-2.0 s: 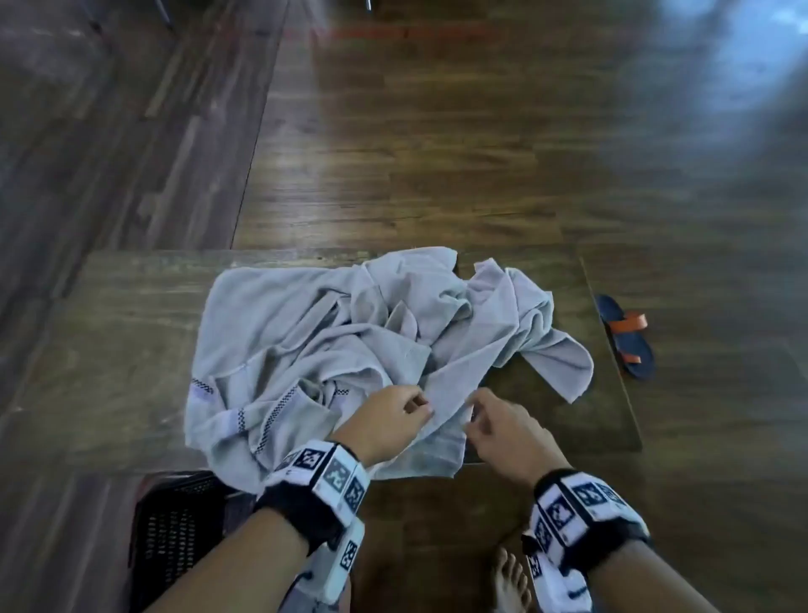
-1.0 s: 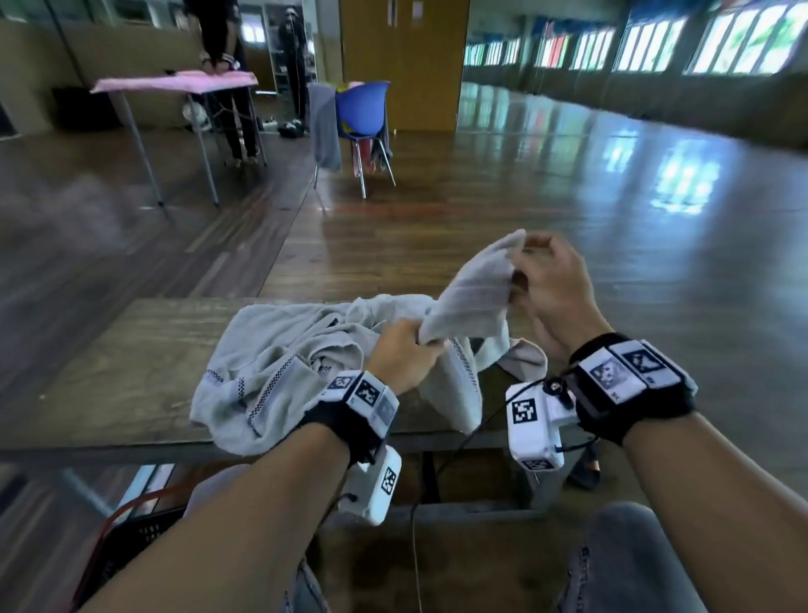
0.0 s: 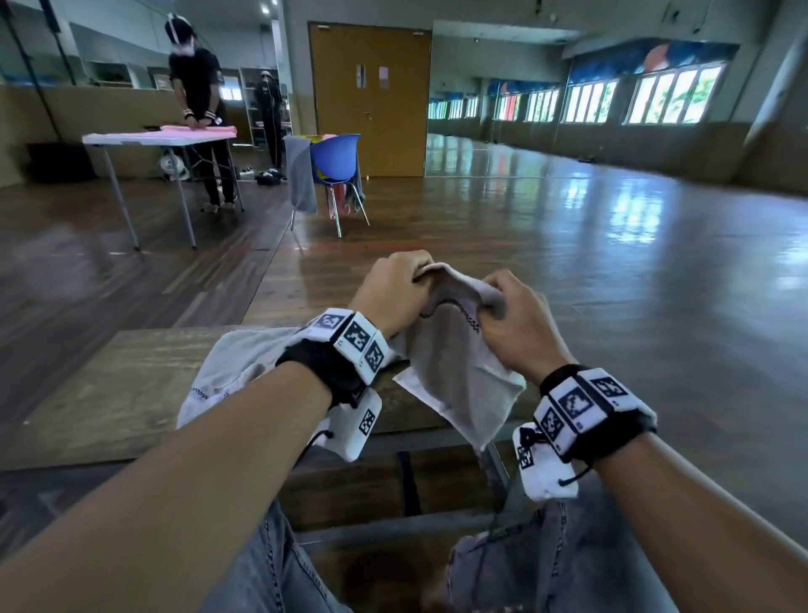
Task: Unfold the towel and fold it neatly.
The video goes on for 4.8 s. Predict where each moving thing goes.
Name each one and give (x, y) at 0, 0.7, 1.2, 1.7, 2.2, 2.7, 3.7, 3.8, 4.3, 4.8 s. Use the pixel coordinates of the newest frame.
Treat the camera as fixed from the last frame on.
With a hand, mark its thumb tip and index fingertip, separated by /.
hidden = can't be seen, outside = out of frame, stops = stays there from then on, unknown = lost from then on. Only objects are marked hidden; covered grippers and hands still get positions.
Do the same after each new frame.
light grey towel with checkered stripe: (458, 354) (448, 379) (436, 352) (430, 433) (435, 415) (417, 264) (363, 265) (361, 263) (363, 279) (371, 290)
left hand: (425, 281)/(430, 288) (425, 295)/(420, 305) (372, 280)/(386, 277) (388, 395)/(373, 412) (428, 404)/(419, 413) (371, 225)/(368, 238) (321, 232)/(326, 235) (321, 232)/(322, 245) (312, 261)/(313, 273) (310, 278)/(310, 282)
right hand: (484, 308)/(482, 301) (471, 318)/(483, 309) (514, 301)/(500, 299) (479, 413)/(482, 420) (441, 402)/(455, 411) (441, 218)/(439, 217) (424, 242)/(419, 246) (422, 228)/(416, 227) (418, 257)/(416, 257) (438, 275)/(437, 281)

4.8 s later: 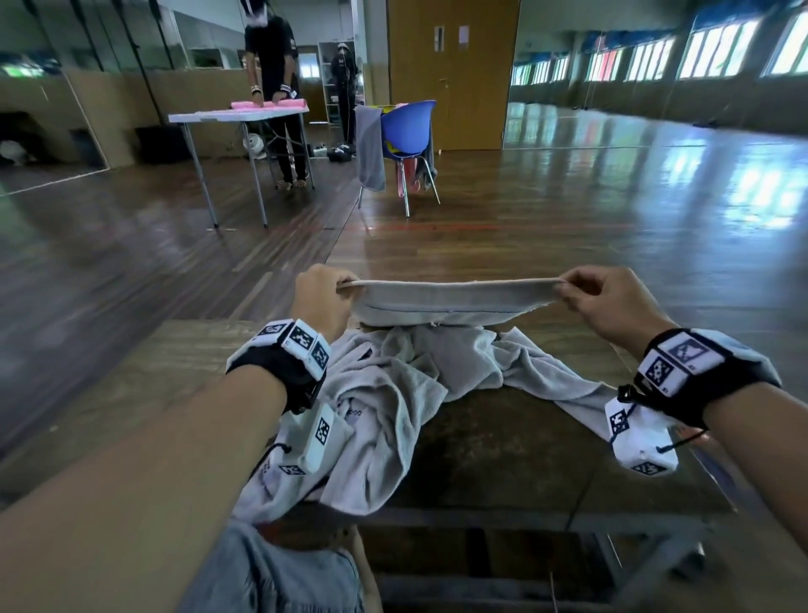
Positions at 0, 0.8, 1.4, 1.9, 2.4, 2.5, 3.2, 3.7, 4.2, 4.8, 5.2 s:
light grey towel with checkered stripe: (448, 303) (495, 475) (469, 426) (465, 423) (486, 446) (493, 452) (516, 443) (515, 443) stops
left hand: (363, 282)/(363, 287) (395, 453)/(348, 489) (406, 317)/(395, 332) (412, 321)/(418, 336) (468, 354)/(467, 348) (508, 373)/(511, 368) (538, 362)/(528, 370) (567, 364)/(554, 377) (551, 373)/(544, 376) (546, 375)/(548, 375) (555, 367)/(540, 365)
right hand: (550, 285)/(550, 295) (650, 478)/(660, 504) (541, 337)/(541, 343) (527, 338)/(531, 342) (540, 406)/(542, 404) (537, 411)/(540, 407) (546, 372)/(550, 363) (561, 378)/(567, 369) (548, 373)/(556, 369) (548, 376)/(547, 368) (549, 368)/(553, 369)

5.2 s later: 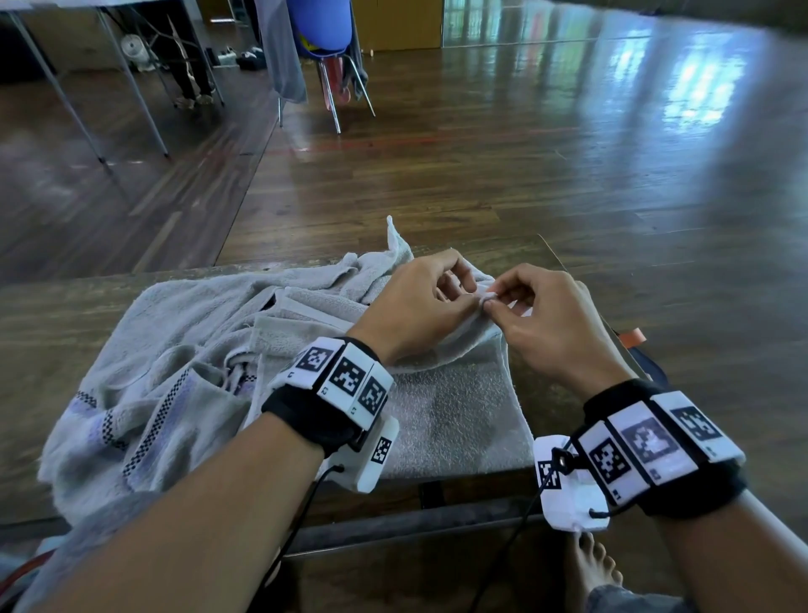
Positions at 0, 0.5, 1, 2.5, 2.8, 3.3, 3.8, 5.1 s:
light grey towel with checkered stripe: (439, 399) (441, 401) (430, 385) (396, 389) (399, 387) (399, 395) (400, 390) (399, 385)
left hand: (490, 295)/(472, 295) (489, 306)/(472, 307) (396, 307)/(374, 315) (277, 314)/(273, 304) (274, 317)/(270, 283) (277, 335)/(273, 318) (281, 314)/(279, 302) (277, 299)/(287, 295)
right hand: (484, 298)/(488, 297) (477, 305)/(479, 299) (531, 279)/(532, 279) (524, 285)/(529, 290) (527, 286)/(532, 291) (532, 287)/(537, 292) (539, 295)/(542, 297) (543, 280)/(542, 291)

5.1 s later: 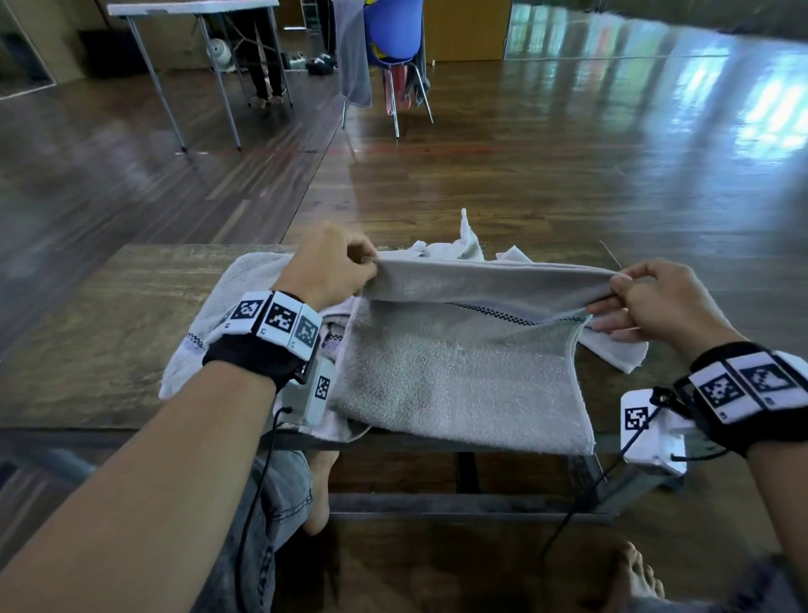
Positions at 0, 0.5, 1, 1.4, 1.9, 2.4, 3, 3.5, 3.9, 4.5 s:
light grey towel with checkered stripe: (467, 356) (508, 220) (558, 337) (537, 383) (525, 365) (525, 359) (562, 363) (557, 362) (559, 364) (550, 373)
left hand: (370, 266)/(378, 264) (383, 156)/(385, 155) (422, 297)/(420, 307) (419, 346)/(416, 350) (430, 313)/(427, 313) (428, 303)/(429, 302) (450, 382)/(454, 378) (457, 371)/(426, 377) (445, 368)/(421, 374) (500, 420)/(482, 401)
right hand: (612, 275)/(611, 285) (695, 164)/(700, 165) (725, 331)/(724, 340) (666, 368)/(666, 378) (619, 326)/(617, 329) (615, 319)/(613, 323) (714, 425)/(699, 416) (676, 397)/(699, 425) (691, 399)/(704, 410) (614, 427)/(611, 414)

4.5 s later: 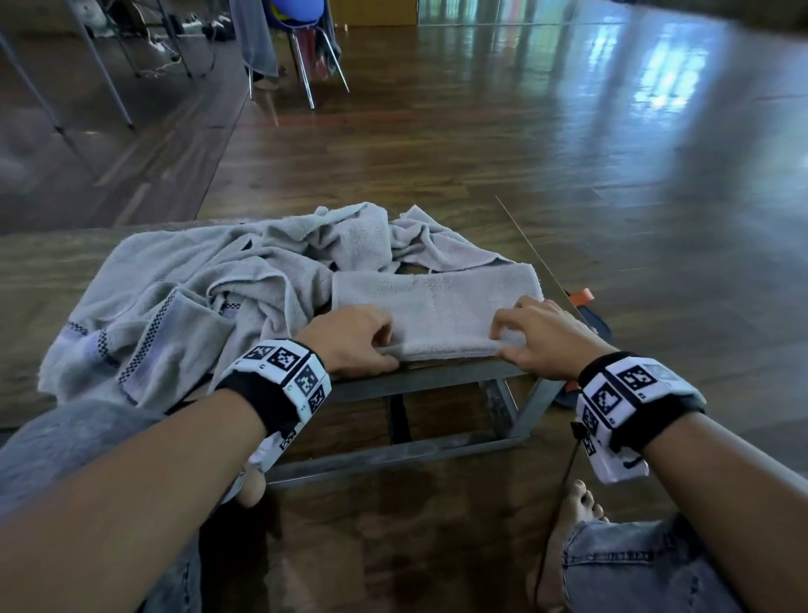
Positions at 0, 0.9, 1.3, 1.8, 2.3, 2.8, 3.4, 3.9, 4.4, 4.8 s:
light grey towel with checkered stripe: (438, 312) (435, 327) (437, 329) (440, 330) (445, 330) (443, 334) (432, 321) (441, 302) (431, 339) (440, 326)
left hand: (397, 359)/(381, 345) (414, 338)/(392, 294) (413, 339)/(384, 293) (400, 342)/(364, 292) (410, 347)/(359, 310) (386, 321)/(359, 306) (392, 315)/(390, 327) (388, 313)/(399, 296) (388, 311)/(363, 337) (404, 283)/(391, 310)
right hand: (494, 351)/(492, 341) (428, 340)/(436, 294) (476, 327)/(491, 289) (480, 311)/(535, 275) (520, 313)/(539, 306) (505, 306)/(526, 305) (471, 378)/(435, 315) (450, 378)/(437, 352) (472, 329)/(478, 342) (485, 304)/(496, 322)

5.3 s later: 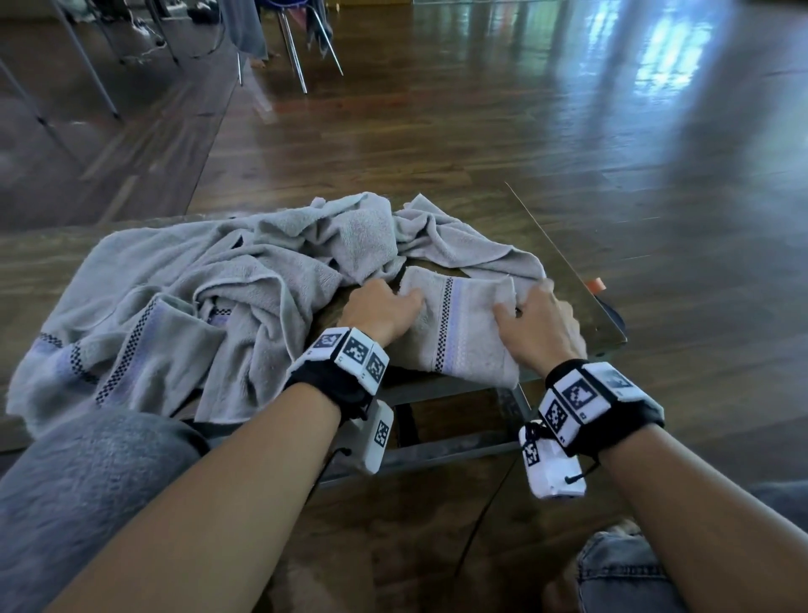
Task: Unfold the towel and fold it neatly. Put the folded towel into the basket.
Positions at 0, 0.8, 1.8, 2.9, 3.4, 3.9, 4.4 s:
light grey towel with checkered stripe: (454, 326) (437, 333) (434, 333) outside outside outside outside
left hand: (418, 292)/(399, 313) (434, 318)/(421, 294) (399, 316)/(361, 298) outside outside outside outside
right hand: (501, 293)/(525, 306) (442, 320)/(438, 294) (470, 323)/(484, 291) outside outside outside outside

